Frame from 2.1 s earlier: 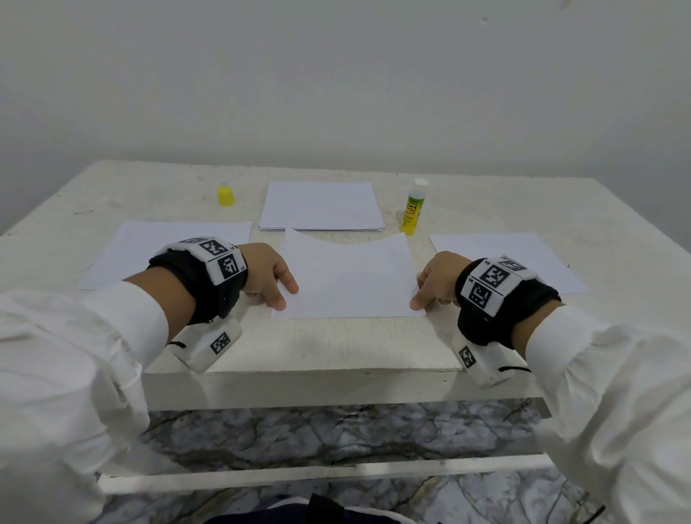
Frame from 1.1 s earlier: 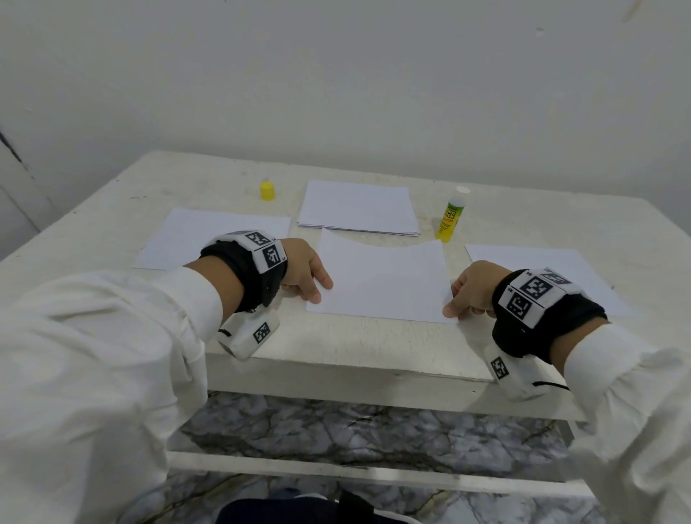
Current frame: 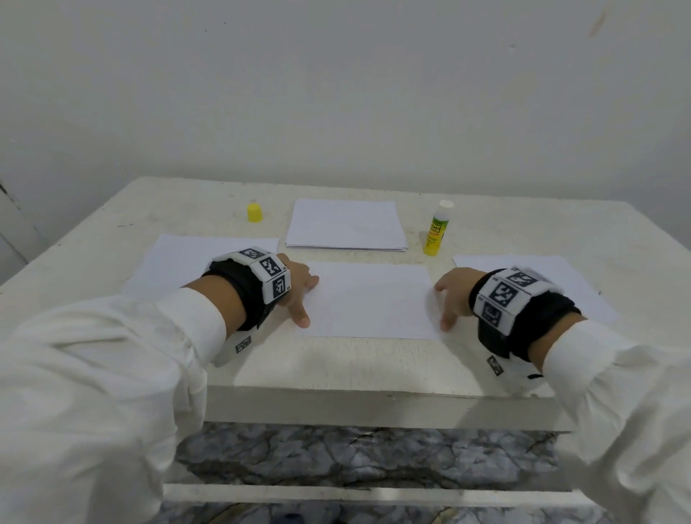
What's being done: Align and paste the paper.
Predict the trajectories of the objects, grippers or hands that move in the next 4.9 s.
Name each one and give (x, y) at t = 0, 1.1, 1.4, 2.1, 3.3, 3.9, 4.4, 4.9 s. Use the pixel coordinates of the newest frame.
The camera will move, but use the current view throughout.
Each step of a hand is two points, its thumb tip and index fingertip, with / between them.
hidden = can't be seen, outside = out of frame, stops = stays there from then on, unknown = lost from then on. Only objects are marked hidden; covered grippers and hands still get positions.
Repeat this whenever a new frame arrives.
white paper sheet: (367, 299) (384, 301) (384, 301) (384, 301) (384, 301) (364, 295) (358, 262) (344, 218)
left hand: (311, 322)/(312, 275) (361, 333)/(355, 263) (401, 339)/(407, 271) (305, 330)/(316, 257) (306, 331)/(311, 267) (323, 301)/(319, 236) (295, 271)/(311, 252) (304, 225)/(302, 211)
right hand: (438, 328)/(439, 302) (414, 340)/(420, 288) (407, 338)/(404, 268) (350, 337)/(316, 299) (434, 331)/(421, 266) (436, 340)/(408, 266) (410, 289)/(410, 274) (384, 228)/(387, 232)

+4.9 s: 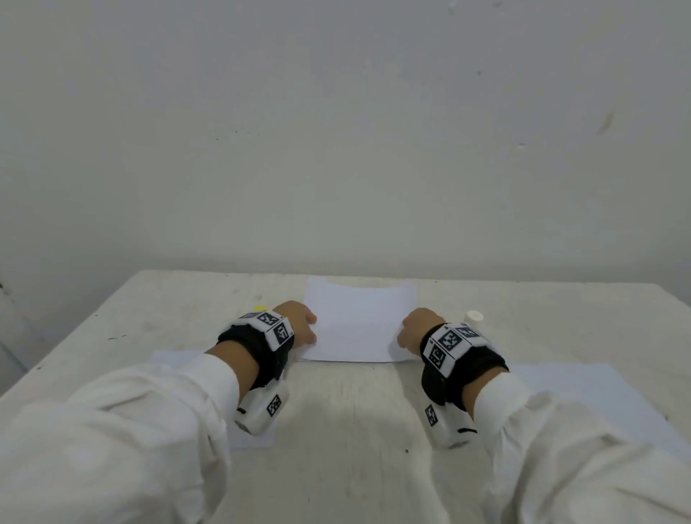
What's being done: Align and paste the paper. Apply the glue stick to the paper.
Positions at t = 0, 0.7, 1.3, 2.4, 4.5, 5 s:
white paper sheet: (578, 398) (578, 398) (578, 398) (578, 398) (575, 413) (578, 410)
left hand: (314, 335)/(311, 314) (311, 340)/(309, 331) (461, 404)/(438, 406) (544, 422)/(502, 384) (510, 386)/(491, 340) (557, 450)/(561, 431)
right hand: (404, 335)/(406, 337) (398, 343)/(407, 336) (572, 425)/(579, 396) (572, 453)/(617, 448) (569, 446)/(607, 445) (569, 453)/(602, 433)

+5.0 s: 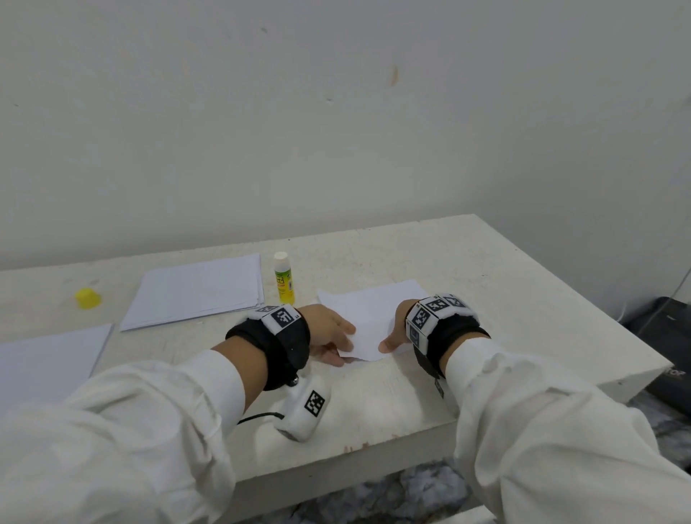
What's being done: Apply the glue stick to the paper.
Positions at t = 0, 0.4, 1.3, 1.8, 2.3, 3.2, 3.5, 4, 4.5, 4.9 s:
white paper sheet: (373, 318) (374, 315) (344, 338) (328, 351) (238, 374) (229, 372) stops
yellow glue stick: (284, 278) (284, 278) (284, 278) (284, 278) (284, 278) (225, 282) (154, 310) (175, 315) (263, 302) (159, 333)
left hand: (346, 351)/(353, 337) (339, 336)/(340, 334) unknown
right hand: (372, 354)/(404, 334) (413, 327)/(410, 309) unknown

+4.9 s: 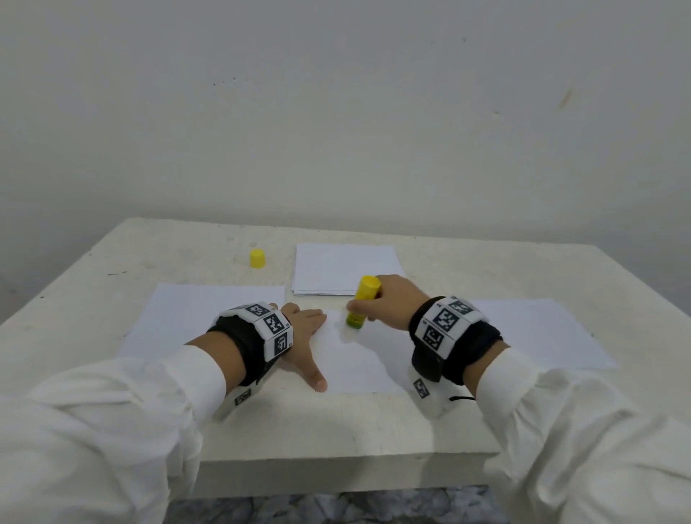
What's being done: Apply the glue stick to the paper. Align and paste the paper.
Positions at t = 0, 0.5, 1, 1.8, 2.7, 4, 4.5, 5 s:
yellow glue stick: (362, 304) (332, 320) (337, 352) (454, 348) (436, 294) (475, 289) (460, 262) (435, 273)
left hand: (326, 387)/(323, 316) (323, 394)/(329, 328) (323, 394)/(325, 317) (320, 389)/(320, 311) (426, 362)/(407, 315) (423, 367)/(411, 314) (405, 359)/(405, 329) (396, 359)/(397, 335)
right hand: (347, 304)/(365, 311) (318, 322)/(341, 323) (323, 358)/(347, 354) (440, 353)/(451, 350) (422, 298)/(440, 300) (481, 290)/(488, 301) (446, 271)/(451, 266) (429, 289)/(433, 281)

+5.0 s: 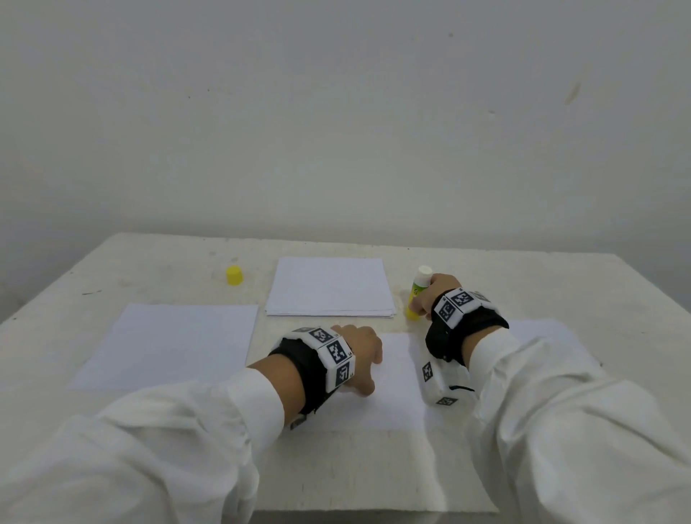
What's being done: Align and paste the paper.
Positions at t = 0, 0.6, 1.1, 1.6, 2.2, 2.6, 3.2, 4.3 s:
white paper sheet: (173, 345) (173, 345) (173, 345) (174, 347) (167, 347) (147, 350) (139, 345) (266, 329)
left hand: (367, 390)/(373, 361) (322, 360)/(333, 342) (156, 368)/(158, 322) (156, 372)/(157, 325) (155, 370)/(157, 325) (155, 369)/(115, 287) (134, 351)/(104, 354) (207, 345)/(198, 326)
right hand: (413, 310)/(417, 300) (367, 329)/(385, 331) (220, 347)/(264, 327) (218, 353)/(257, 326) (204, 326)/(218, 319) (200, 362)/(200, 360) (207, 359)/(220, 355) (332, 360)/(347, 337)

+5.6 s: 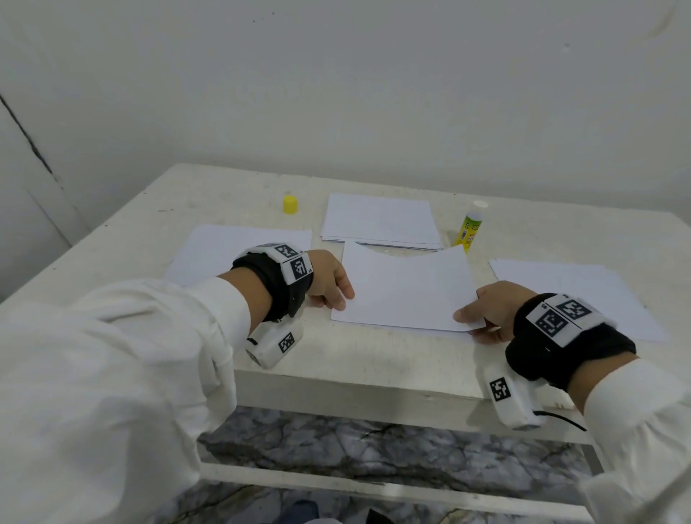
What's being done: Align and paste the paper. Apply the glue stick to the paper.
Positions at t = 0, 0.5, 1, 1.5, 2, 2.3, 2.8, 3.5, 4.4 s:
right hand: (459, 324)/(467, 318) (460, 322)/(468, 316) (466, 317)/(483, 317) (474, 324)/(480, 322) (475, 329)/(486, 323) (475, 328)/(486, 326) (475, 329)/(487, 327) (477, 332)/(481, 326) (477, 332)/(479, 327)

